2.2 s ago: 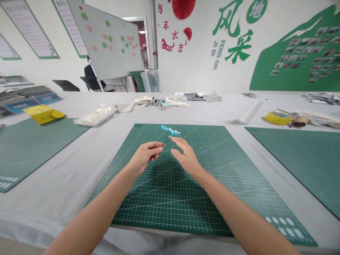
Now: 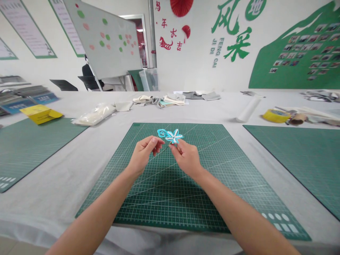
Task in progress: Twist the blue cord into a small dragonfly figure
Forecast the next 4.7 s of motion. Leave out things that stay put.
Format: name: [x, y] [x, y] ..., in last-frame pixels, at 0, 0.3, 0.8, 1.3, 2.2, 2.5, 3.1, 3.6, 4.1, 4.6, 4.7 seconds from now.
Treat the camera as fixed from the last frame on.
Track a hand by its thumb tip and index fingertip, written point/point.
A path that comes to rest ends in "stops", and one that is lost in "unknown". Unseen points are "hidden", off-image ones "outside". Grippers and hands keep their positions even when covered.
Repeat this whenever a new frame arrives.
blue and white cord ornament on a green stem: [171, 136] [168, 141] [171, 139] [170, 141] [168, 146] [169, 147] [181, 130] [181, 130] [181, 136] [177, 138] [177, 138]
left hand: [157, 139]/[164, 144] [161, 137]/[160, 148] [162, 137]/[164, 148] [164, 141]/[163, 151] [176, 154]/[172, 160] [177, 156]/[172, 162] [169, 145]/[172, 150] [168, 146]/[167, 150] [163, 146]/[165, 150] [159, 144]/[160, 148] [158, 144]/[158, 149]
right hand: [172, 146]/[171, 150] [173, 147]/[171, 149] [176, 145]/[174, 147] [176, 145]/[172, 146] [174, 149]/[172, 151] [174, 150]/[172, 152] [173, 141]/[173, 143] [172, 142]/[172, 144] [171, 146]/[170, 148] [175, 144]/[175, 146] [176, 143]/[175, 145]

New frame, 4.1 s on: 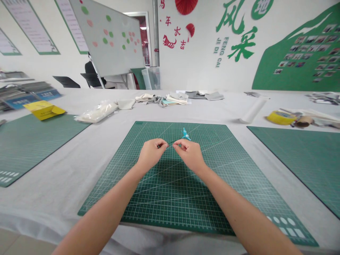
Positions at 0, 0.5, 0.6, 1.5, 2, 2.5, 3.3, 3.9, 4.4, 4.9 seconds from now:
blue and white cord ornament on a green stem: [185, 135] [181, 137] [181, 138] [200, 160] [183, 130] [183, 136] [195, 162] [185, 130] [181, 131] hidden
left hand: [167, 145]/[168, 149] [162, 143]/[163, 147] [162, 143]/[162, 148] [174, 154]/[176, 157] [164, 139]/[165, 140] [162, 142]/[165, 144] [172, 154]/[175, 159] [166, 140]/[167, 141] [162, 140]/[164, 142] [165, 145]/[168, 148]
right hand: [175, 145]/[173, 148] [179, 143]/[178, 145] [180, 142]/[178, 145] [182, 144]/[182, 145] [177, 148]/[178, 150] [175, 149]/[174, 152] [183, 140]/[184, 143] [178, 147]/[179, 149] [176, 150]/[176, 154] [182, 141]/[178, 143]

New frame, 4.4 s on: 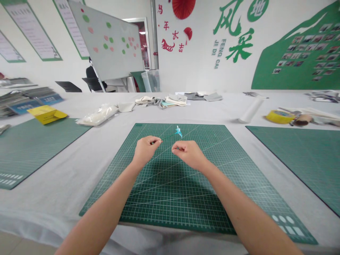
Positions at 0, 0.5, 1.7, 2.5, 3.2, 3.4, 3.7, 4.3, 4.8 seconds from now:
blue and white cord ornament on a green stem: [178, 132] hidden [178, 133] [188, 157] [180, 128] [178, 131] [180, 142] [193, 159] [183, 132]
left hand: [161, 141]/[162, 143] [163, 146]/[166, 149] [160, 141]/[161, 142] [166, 150]/[169, 154] [162, 140]/[164, 142] [160, 141]/[162, 143] [161, 145]/[163, 148] [170, 155]/[172, 160] [163, 141]/[165, 143]
right hand: [174, 150]/[173, 155] [179, 141]/[176, 144] [171, 149]/[171, 152] [180, 140]/[179, 141] [174, 149]/[175, 150] [172, 151]/[172, 153] [175, 146]/[173, 149] [180, 141]/[181, 143] [175, 148]/[176, 150]

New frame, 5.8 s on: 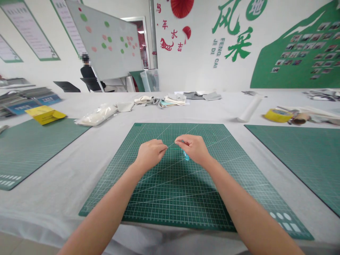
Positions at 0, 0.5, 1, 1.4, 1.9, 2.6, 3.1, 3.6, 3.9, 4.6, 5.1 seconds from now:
blue and white cord ornament on a green stem: [186, 155] [198, 157] [182, 129] [181, 136] [187, 143] [197, 154] [181, 131] [184, 139] [189, 160] [190, 139] [169, 122]
left hand: [165, 149]/[166, 153] [173, 153]/[176, 156] [162, 139]/[164, 140] [160, 142]/[163, 143] [165, 146]/[167, 148] [171, 150]/[175, 153] [162, 140]/[163, 141] [163, 144]/[165, 146] [168, 149]/[169, 152] [168, 144]/[170, 145] [166, 141]/[165, 141]
right hand: [177, 142]/[175, 145] [178, 144]/[179, 145] [171, 150]/[173, 152] [170, 150]/[167, 154] [178, 140]/[174, 142] [180, 143]/[181, 144] [174, 150]/[173, 152] [173, 147]/[171, 151] [178, 141]/[175, 143] [179, 142]/[180, 144] [172, 149]/[173, 151]

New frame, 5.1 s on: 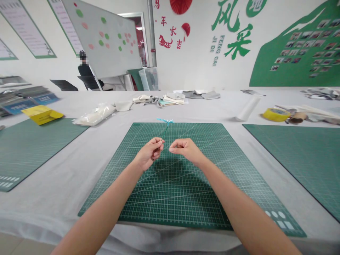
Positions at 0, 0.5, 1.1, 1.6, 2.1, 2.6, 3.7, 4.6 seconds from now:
blue and white cord ornament on a green stem: [167, 123] [164, 121] [166, 121] [174, 126] [174, 126] [177, 128] stops
left hand: [164, 142]/[163, 141] [161, 143]/[163, 137] [162, 143]/[164, 137] [166, 147]/[169, 142] [167, 148]/[169, 143] [169, 148]/[167, 147] [171, 145]/[171, 152] [170, 147]/[169, 149]
right hand: [169, 150]/[171, 152] [170, 149]/[172, 151] [169, 144]/[168, 133] [165, 146]/[168, 145] [169, 141]/[169, 140] [170, 142]/[171, 142] stops

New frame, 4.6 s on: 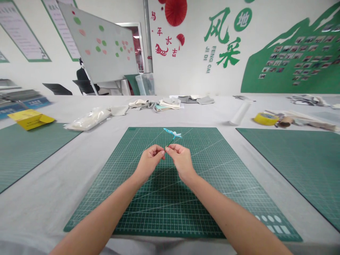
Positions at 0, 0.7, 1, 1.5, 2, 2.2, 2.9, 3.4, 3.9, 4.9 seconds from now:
blue and white cord ornament on a green stem: [173, 135] [171, 136] [175, 140] [176, 159] [186, 165] [182, 147] [173, 142] [179, 159] [189, 162] [175, 143]
left hand: [166, 152]/[165, 155] [158, 149]/[159, 152] [158, 151]/[160, 154] [158, 155]/[158, 160] [163, 160]/[166, 164] [163, 154]/[164, 156] [155, 148]/[158, 150] [160, 153]/[161, 157] [166, 159]/[169, 162] [156, 150]/[159, 151]
right hand: [166, 148]/[166, 150] [164, 153]/[161, 156] [167, 150]/[165, 153] [169, 148]/[168, 150] [172, 151]/[172, 152] [169, 154]/[170, 154] [164, 157]/[162, 160] [171, 146]/[169, 148] [172, 149]/[172, 149] [164, 156]/[161, 158]

